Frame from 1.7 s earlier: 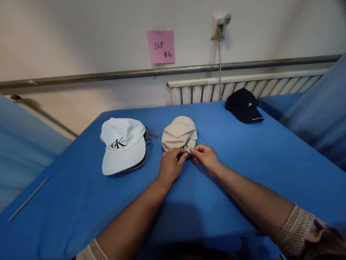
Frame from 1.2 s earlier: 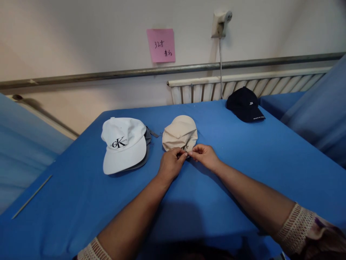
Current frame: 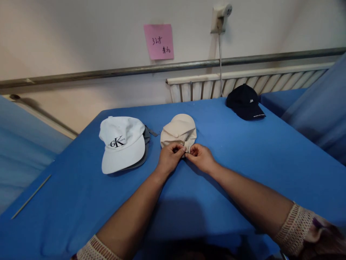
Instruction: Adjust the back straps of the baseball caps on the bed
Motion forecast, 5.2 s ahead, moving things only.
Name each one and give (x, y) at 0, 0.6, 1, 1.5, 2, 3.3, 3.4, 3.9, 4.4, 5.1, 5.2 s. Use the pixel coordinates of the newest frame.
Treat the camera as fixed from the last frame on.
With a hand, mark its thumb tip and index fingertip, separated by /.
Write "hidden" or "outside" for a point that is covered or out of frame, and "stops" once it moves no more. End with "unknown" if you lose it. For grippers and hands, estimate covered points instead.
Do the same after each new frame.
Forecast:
left hand: (186, 148)/(184, 151) (184, 147)/(183, 150) (188, 153)/(186, 149) (185, 156)/(185, 150) (185, 154)/(185, 148) (187, 153)/(184, 152) (187, 154)/(184, 152) (187, 155)/(187, 153) (190, 153)/(190, 153) (188, 153)/(185, 157) (187, 153)/(185, 157)
right hand: (185, 154)/(190, 155) (184, 154)/(189, 154) (186, 155)/(187, 155) (192, 147)/(194, 147) (192, 145)/(195, 145) (190, 147)/(191, 144) (190, 146)/(191, 145) (190, 150)/(191, 150) (192, 149)/(195, 147) (189, 151)/(189, 148) (189, 151)/(189, 149)

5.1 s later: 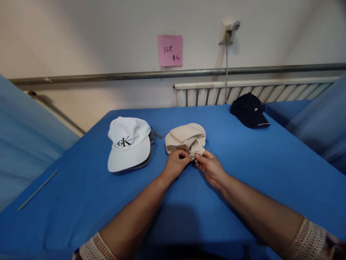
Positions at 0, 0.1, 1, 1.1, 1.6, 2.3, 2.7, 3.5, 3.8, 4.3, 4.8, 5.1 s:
left hand: (193, 156)/(190, 160) (192, 156)/(189, 160) (190, 156)/(185, 161) (189, 156)/(185, 160) (191, 154)/(189, 157) (192, 154)/(190, 156) (192, 154)/(189, 156) (195, 155)/(191, 155) (195, 156)/(194, 154) (191, 156)/(194, 151) stops

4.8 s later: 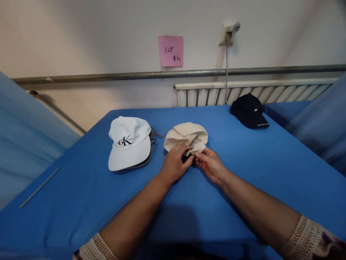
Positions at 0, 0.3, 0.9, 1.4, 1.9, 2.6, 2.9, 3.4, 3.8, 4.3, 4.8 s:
beige baseball cap: (187, 137) (186, 137) (186, 138) (186, 137) (187, 140) (187, 140) (187, 139) (186, 138) (185, 140) (187, 140) (193, 146)
left hand: (192, 156)/(193, 150) (190, 154)/(191, 150) (190, 155)/(192, 152) (188, 150)/(189, 150) (195, 159)/(193, 161) (192, 153)/(189, 160) (191, 152)/(188, 159) (191, 152)/(190, 154) (191, 159)/(193, 157) (191, 161)/(197, 160) (186, 159)/(191, 153)
right hand: (195, 154)/(196, 150) (194, 154)/(194, 151) (200, 151)/(199, 150) (195, 155)/(197, 151) (195, 153)/(193, 156) (196, 153)/(195, 155) (198, 154)/(195, 152) (201, 155)/(197, 154) (197, 162)/(195, 156) (207, 150)/(205, 150) (211, 155)/(207, 154)

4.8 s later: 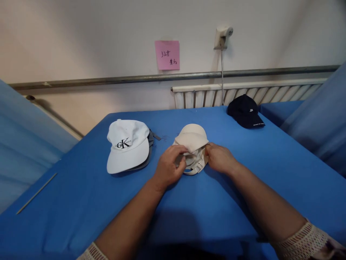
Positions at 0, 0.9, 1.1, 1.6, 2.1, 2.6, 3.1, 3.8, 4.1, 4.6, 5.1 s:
beige baseball cap: (191, 147) (193, 151) (193, 153) (188, 156) (190, 155) (184, 154) (189, 154) stops
left hand: (184, 160)/(189, 154) (181, 151)/(181, 152) (178, 148)/(179, 151) (169, 145)/(170, 146) (172, 154)/(176, 153) (165, 143)/(167, 142) (161, 141)/(163, 140) (171, 148)/(172, 139) (171, 151)/(171, 141) (171, 152)/(171, 142) (167, 147)/(163, 137)
right hand: (209, 155)/(205, 154) (203, 147)/(208, 152) (206, 147)/(210, 153) (205, 152)/(206, 157) (211, 138)/(212, 142) (208, 139)/(210, 137) (212, 140)/(214, 144) (212, 140)/(216, 145) (212, 140)/(218, 144) (213, 140)/(218, 144) (210, 141)/(216, 145)

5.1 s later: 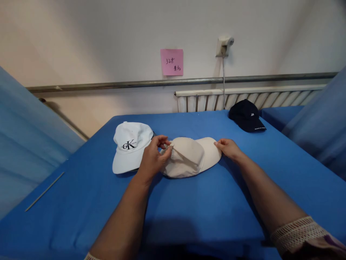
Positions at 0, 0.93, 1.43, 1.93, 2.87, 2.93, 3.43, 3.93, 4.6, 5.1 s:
beige baseball cap: (191, 156) (262, 139) (292, 148) (294, 153) stops
white baseball cap with black logo: (132, 146) (132, 146) (132, 146) (132, 146) (132, 146) (132, 146) (132, 146) (130, 145) (134, 117) (197, 143)
left hand: (171, 148)/(168, 139) (186, 154)/(186, 146) (184, 157)/(184, 153) (185, 159)/(186, 154) (160, 158)/(161, 158) (154, 159)/(155, 158) (144, 158)/(148, 157) (140, 162)/(142, 158) (141, 140)/(143, 146) (172, 136)/(165, 136)
right hand: (213, 144)/(218, 148) (296, 161)/(295, 167) (308, 171)/(316, 175) (310, 181)/(321, 183) (200, 153)/(199, 151) (200, 153)/(199, 152) (197, 156)/(196, 155) (197, 157)/(196, 156) (202, 151)/(201, 150) (225, 139)/(226, 139)

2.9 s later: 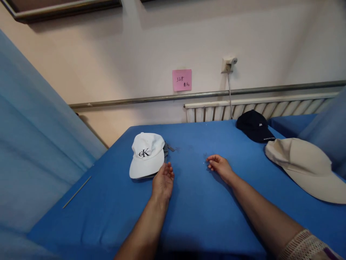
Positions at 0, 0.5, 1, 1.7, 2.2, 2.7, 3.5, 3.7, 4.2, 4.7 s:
white baseball cap with black logo: (147, 155) (147, 155) (148, 153) (154, 129) (207, 152) (206, 148) (206, 145) (205, 144) (203, 146) (203, 147)
left hand: (167, 165)/(168, 165) (159, 165)/(162, 164) (155, 168)/(157, 164) (157, 148)/(158, 153) (183, 144)/(177, 145) (182, 149)/(179, 146) (211, 164)/(206, 151) (202, 158)/(201, 147) (203, 166)/(207, 163) (211, 173)/(213, 170)
right hand: (209, 162)/(208, 160) (207, 164)/(205, 163) (206, 165)/(205, 164) (211, 160)/(210, 159) (234, 148)/(234, 148) (220, 155)/(220, 154) (211, 156)/(219, 150) (220, 157)/(219, 151) (224, 162)/(220, 158) (220, 163)/(219, 160)

